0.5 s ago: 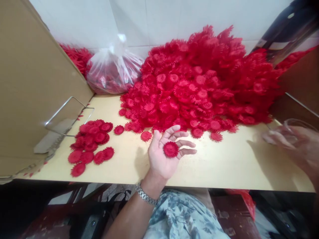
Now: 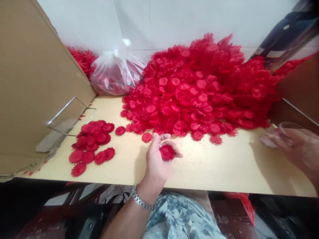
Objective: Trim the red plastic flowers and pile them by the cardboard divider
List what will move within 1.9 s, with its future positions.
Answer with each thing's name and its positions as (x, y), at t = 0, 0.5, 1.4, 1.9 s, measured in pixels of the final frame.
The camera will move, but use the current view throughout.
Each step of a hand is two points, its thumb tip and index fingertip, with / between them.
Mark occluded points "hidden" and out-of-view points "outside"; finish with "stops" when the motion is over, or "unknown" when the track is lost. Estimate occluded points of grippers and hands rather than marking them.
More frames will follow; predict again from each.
red plastic flower: (167, 153) (164, 152) (159, 156) hidden
left hand: (158, 134)/(169, 136) (155, 135)/(166, 136) (153, 139)/(161, 138) unknown

